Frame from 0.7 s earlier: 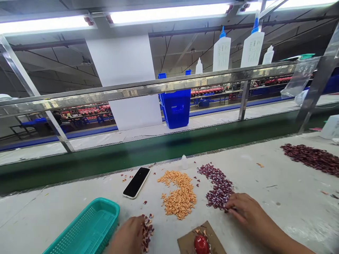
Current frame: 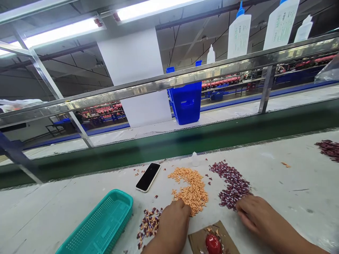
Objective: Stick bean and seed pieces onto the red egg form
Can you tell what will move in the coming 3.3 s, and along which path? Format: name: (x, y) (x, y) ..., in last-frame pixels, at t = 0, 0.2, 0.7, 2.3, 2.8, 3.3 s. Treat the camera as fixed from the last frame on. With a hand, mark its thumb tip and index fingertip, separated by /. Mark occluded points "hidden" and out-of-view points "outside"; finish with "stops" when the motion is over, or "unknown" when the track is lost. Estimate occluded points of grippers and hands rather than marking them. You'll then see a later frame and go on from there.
left hand: (186, 216)/(190, 219) (187, 213)/(191, 217) (215, 247)/(208, 240) unknown
right hand: (238, 212)/(239, 219) (235, 217)/(233, 222) (217, 241)/(216, 243) (204, 246)/outside outside (255, 210)/(251, 213)

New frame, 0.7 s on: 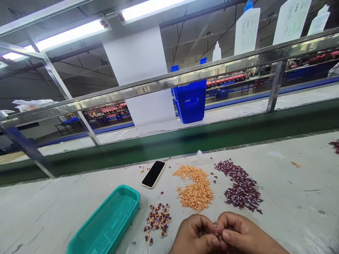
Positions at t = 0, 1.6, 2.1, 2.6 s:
right hand: (224, 236)/(222, 238) (210, 240)/(216, 251) (210, 249)/(211, 253) (263, 209)/(258, 211)

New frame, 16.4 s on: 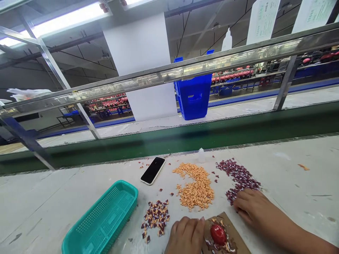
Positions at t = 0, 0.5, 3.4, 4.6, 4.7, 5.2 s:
small orange seed piece: hidden hidden hidden hidden (219, 227) (198, 234)
left hand: (198, 237)/(202, 220) (186, 209)/(190, 211) unknown
right hand: (239, 207)/(239, 215) (242, 211)/(240, 220) (233, 208)/(226, 207) (227, 239)/(230, 238) (227, 248)/(231, 244) (225, 227)/(226, 233)

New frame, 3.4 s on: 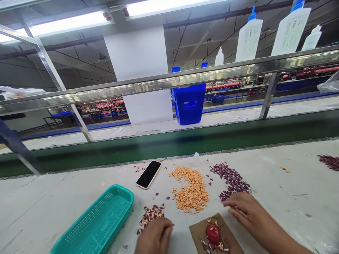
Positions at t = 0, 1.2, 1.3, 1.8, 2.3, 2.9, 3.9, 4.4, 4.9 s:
small orange seed piece: hidden hidden (214, 227) (194, 234) (191, 232) (191, 233) (200, 239) hidden hidden
right hand: (226, 209)/(220, 209) (221, 238)/(224, 236) (222, 245)/(225, 242) (219, 228)/(221, 233) (217, 222)/(215, 227) (214, 226)/(214, 235) (202, 236)/(207, 246) unknown

